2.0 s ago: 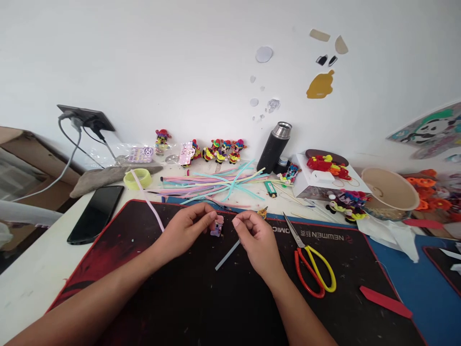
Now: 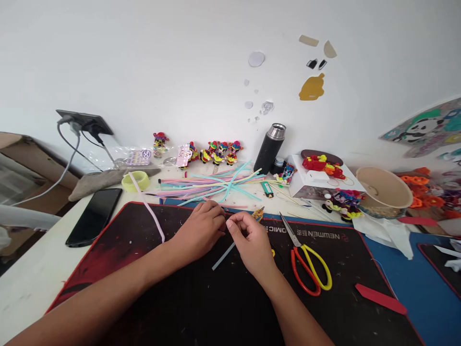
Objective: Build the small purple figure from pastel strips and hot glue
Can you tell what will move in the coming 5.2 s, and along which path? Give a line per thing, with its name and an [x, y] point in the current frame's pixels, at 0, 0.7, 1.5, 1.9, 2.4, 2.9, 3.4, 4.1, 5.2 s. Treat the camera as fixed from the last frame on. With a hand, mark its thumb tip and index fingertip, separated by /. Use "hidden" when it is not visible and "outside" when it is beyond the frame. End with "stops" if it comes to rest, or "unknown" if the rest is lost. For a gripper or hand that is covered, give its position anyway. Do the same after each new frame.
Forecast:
left hand: [223, 229]/[226, 228] [221, 221]/[217, 224] [202, 201]/[206, 204] [198, 202]/[199, 203] [200, 206]/[192, 202] [200, 209]/[186, 213] [199, 208]/[190, 207] [206, 201]/[212, 189] [200, 189]/[208, 187]
right hand: [228, 220]/[228, 226] [223, 224]/[223, 230] [224, 224]/[225, 233] [226, 222]/[226, 231] [228, 220]/[228, 228] [232, 218]/[231, 226] [229, 217]/[226, 226] [226, 223]/[224, 231] [219, 232]/[216, 236]

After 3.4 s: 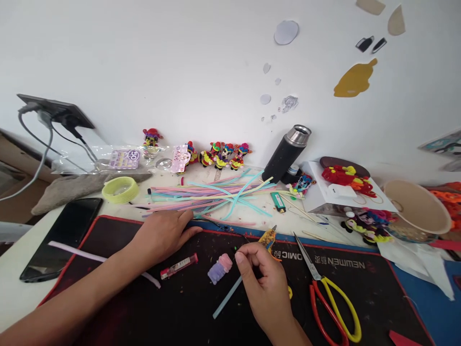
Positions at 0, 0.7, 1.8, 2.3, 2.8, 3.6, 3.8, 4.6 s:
bunch of pastel pipe cleaners: [207, 197] [215, 190] [213, 189] [214, 188] [213, 192] [213, 192] [213, 192] [220, 186]
left hand: [198, 225]/[187, 222] [207, 218]/[214, 202] [200, 204]/[210, 200] [205, 200]/[206, 201] [198, 217]/[201, 221] [199, 230]/[201, 232] [198, 227]/[199, 229] [221, 192]/[222, 190]
right hand: [238, 251]/[234, 261] [234, 260]/[231, 267] [225, 273]/[221, 276] [224, 273]/[220, 277] [224, 277]/[220, 279] [221, 281]/[217, 283] [219, 282]/[215, 283] [211, 284]/[213, 283]

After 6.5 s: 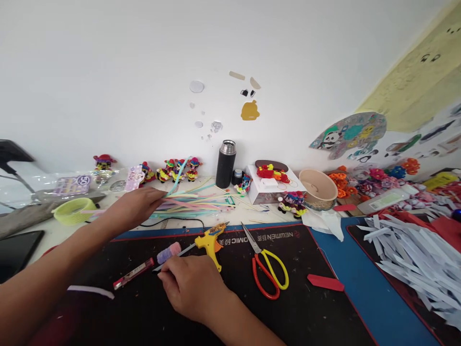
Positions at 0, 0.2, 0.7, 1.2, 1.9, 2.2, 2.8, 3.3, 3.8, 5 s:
bunch of pastel pipe cleaners: [179, 202] [178, 203] [178, 204] [178, 204] [180, 205] [178, 204] [177, 206] [177, 208] [171, 209] [171, 209]
left hand: [164, 199]/[165, 203] [160, 207]/[169, 207] [163, 207]/[169, 207] [162, 216]/[172, 207] [163, 208]/[171, 201] [159, 206]/[164, 204] [157, 213]/[171, 207] [159, 225]/[165, 206] [158, 265]/[167, 255] [158, 265]/[158, 271]
right hand: [160, 277]/[164, 272] [160, 277]/[164, 274] [163, 274]/[166, 274] [165, 274]/[167, 275] [162, 278]/[166, 279] [165, 278]/[165, 279] [166, 278]/[164, 281] [163, 280]/[161, 283] [170, 257]/[170, 264] [168, 267]/[167, 271]

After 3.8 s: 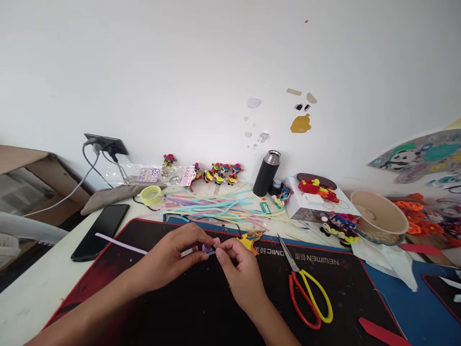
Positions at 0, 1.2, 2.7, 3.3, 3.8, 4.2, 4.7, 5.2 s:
left hand: [210, 252]/[216, 245] [206, 252]/[205, 257] [148, 223]/[153, 225] [197, 218]/[203, 207] [203, 195]/[204, 196] [204, 213]/[213, 204] [207, 196]/[211, 194] [210, 195]/[212, 194]
right hand: [217, 248]/[215, 254] [213, 256]/[211, 260] [209, 261]/[207, 267] [210, 260]/[206, 265] [209, 261]/[206, 265] [208, 264]/[206, 265] stops

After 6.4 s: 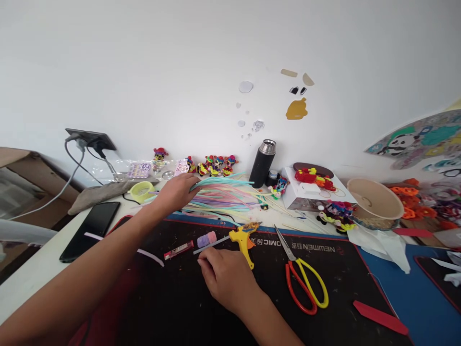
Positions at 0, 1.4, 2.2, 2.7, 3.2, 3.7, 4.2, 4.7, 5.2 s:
small purple and pink figure: [207, 239] [207, 239] [206, 239] [206, 231] [206, 230] [204, 225] [205, 227] [211, 233] [209, 236]
left hand: [201, 188]/[200, 186] [212, 205]/[215, 202] [201, 240]/[219, 240] [197, 237]/[211, 226] [202, 240]/[210, 224] [204, 241]/[207, 217] [207, 242]/[207, 216] [214, 248]/[216, 223] [205, 248]/[216, 225]
right hand: [202, 261]/[202, 262] [200, 264]/[199, 265] [197, 266]/[197, 267] [198, 266]/[197, 268] [197, 266]/[197, 268] [199, 264]/[197, 266] [210, 239]/[208, 245] [215, 235]/[210, 241] [209, 241]/[210, 246]

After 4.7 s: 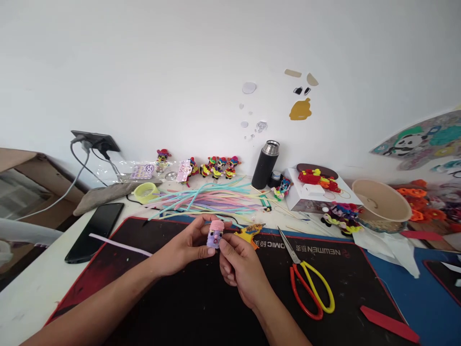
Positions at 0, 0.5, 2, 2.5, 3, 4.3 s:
small purple and pink figure: [215, 235] [212, 238] [208, 232] stops
left hand: [218, 250]/[220, 225] [209, 250]/[220, 227] [206, 240]/[213, 222] [206, 240]/[212, 223] [207, 243]/[215, 222] [207, 239]/[214, 224]
right hand: [219, 238]/[214, 243] [213, 243]/[214, 248] [229, 231]/[223, 240] [233, 228]/[225, 247] [234, 227]/[228, 248] [229, 229]/[225, 249]

